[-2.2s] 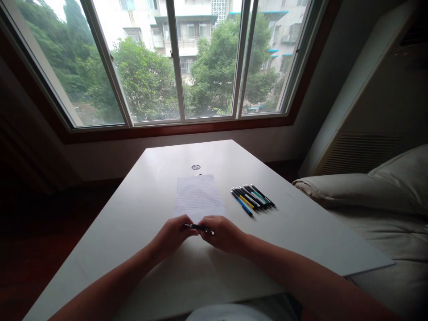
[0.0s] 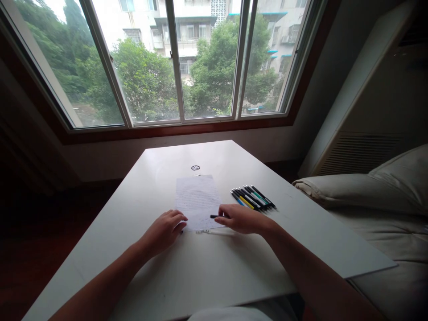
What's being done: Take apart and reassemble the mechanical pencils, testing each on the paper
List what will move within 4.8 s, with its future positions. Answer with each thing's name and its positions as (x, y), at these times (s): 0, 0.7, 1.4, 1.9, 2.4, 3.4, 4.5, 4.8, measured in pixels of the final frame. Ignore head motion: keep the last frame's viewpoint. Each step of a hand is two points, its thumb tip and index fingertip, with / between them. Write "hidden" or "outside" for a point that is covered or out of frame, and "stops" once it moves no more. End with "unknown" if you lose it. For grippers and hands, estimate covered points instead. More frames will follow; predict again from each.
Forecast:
black mechanical pencil: (227, 219) (237, 225) (238, 226) (228, 219) (189, 215) stops
thin white refill tube: (217, 234) (217, 234) (217, 234) (217, 234) (217, 234) (212, 200) (203, 199) (205, 201)
left hand: (185, 224)/(190, 222) (188, 235)/(192, 230) (191, 242)/(195, 235) (192, 240)/(197, 224) (188, 224)/(189, 220) (185, 225)/(188, 220) stops
right hand: (217, 222)/(221, 221) (228, 227)/(230, 222) (225, 223)/(230, 221) (220, 207)/(223, 211) (205, 230)/(200, 212) (227, 193)/(227, 190) (197, 241)/(191, 228) (201, 237)/(201, 242)

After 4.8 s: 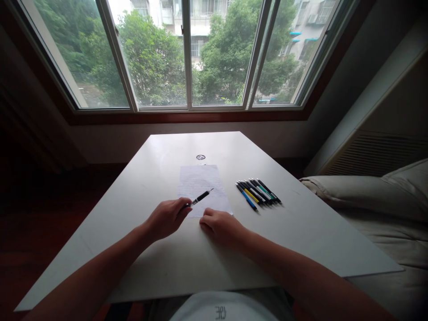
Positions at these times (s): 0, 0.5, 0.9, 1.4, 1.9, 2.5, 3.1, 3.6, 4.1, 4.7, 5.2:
black mechanical pencil: (194, 202) (194, 203) (195, 206) (195, 207) (197, 207) (200, 212) (216, 200) (215, 203) (214, 204) (209, 210) (207, 214)
left hand: (189, 210)/(190, 206) (190, 211)/(190, 207) (190, 214)/(191, 210) (190, 214)/(191, 211) (191, 215)/(192, 211) (195, 221)/(200, 212) (171, 215)/(173, 215) (168, 215)/(166, 217) (180, 208)/(183, 208) (189, 208)/(190, 205) (193, 216)/(197, 214)
right hand: (204, 225)/(203, 229) (214, 224)/(206, 222) (223, 194)/(226, 190) (224, 194)/(227, 191) (217, 201)/(215, 194) (207, 213)/(202, 209) (215, 199)/(213, 195) (213, 203)/(207, 196) (210, 208)/(203, 197) (208, 214)/(200, 204) (208, 218)/(205, 214)

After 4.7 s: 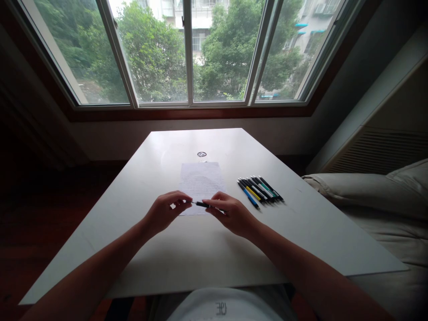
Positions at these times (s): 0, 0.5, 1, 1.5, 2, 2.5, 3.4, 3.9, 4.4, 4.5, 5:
left hand: (190, 205)/(191, 202) (194, 214)/(198, 211) (194, 213)/(198, 210) (196, 213)/(200, 211) (195, 217)/(199, 212) (198, 218)/(202, 212) (196, 210)/(192, 214) (194, 210)/(192, 212) (193, 209)/(192, 211) (193, 209)/(191, 214) (195, 212)/(194, 211)
right hand: (210, 212)/(201, 201) (210, 216)/(206, 212) (209, 213)/(206, 214) (208, 222)/(208, 215) (208, 215)/(204, 216) (209, 220)/(208, 217) (207, 214)/(203, 207) stops

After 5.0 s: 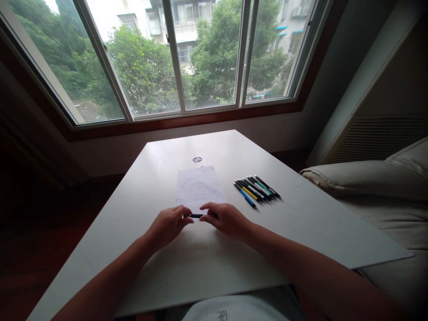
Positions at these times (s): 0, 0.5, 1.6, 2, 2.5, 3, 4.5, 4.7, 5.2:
black mechanical pencil: (203, 216) (203, 217) (203, 219) (204, 220) (204, 220) (204, 218) (225, 198) stops
left hand: (191, 218)/(190, 218) (192, 220)/(188, 223) (192, 222)/(188, 222) (193, 223)/(190, 223) (194, 224)/(190, 224) (193, 222)/(192, 223) (202, 239)/(207, 223) stops
right hand: (202, 220)/(200, 210) (202, 221)/(200, 211) (201, 223)/(200, 212) (201, 224)/(200, 212) (202, 224)/(201, 212) (203, 222)/(203, 210) (213, 206)/(212, 205) (214, 207)/(213, 208) (214, 208)/(212, 209)

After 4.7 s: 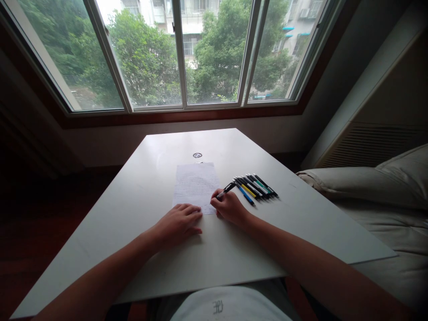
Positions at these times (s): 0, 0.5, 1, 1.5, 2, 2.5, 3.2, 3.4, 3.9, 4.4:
black mechanical pencil: (225, 191) (224, 191) (225, 191) (225, 190) (229, 191) (216, 208) (216, 189) (216, 188) (232, 182) (234, 188)
right hand: (214, 202)/(212, 203) (214, 202)/(212, 204) (214, 202)/(212, 204) (214, 201)/(213, 203) (216, 199)/(214, 201) (211, 206)/(205, 195) (217, 192)/(211, 188) (218, 191)/(211, 186) (230, 182)/(231, 178) (233, 188)/(233, 185)

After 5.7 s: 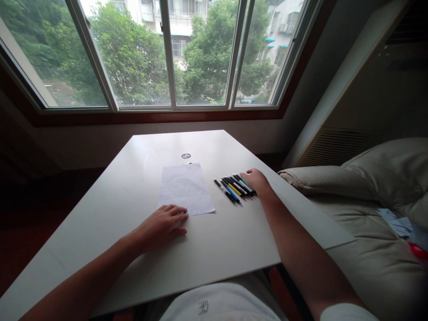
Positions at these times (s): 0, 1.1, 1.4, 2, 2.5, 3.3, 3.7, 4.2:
left hand: (185, 230)/(191, 217) (186, 230)/(192, 217) (186, 230)/(192, 217) (180, 208)/(184, 194) unknown
right hand: (241, 174)/(248, 174) (221, 186)/(237, 175) (223, 183)/(238, 173) (188, 214)/(185, 194) (193, 213)/(191, 192) stops

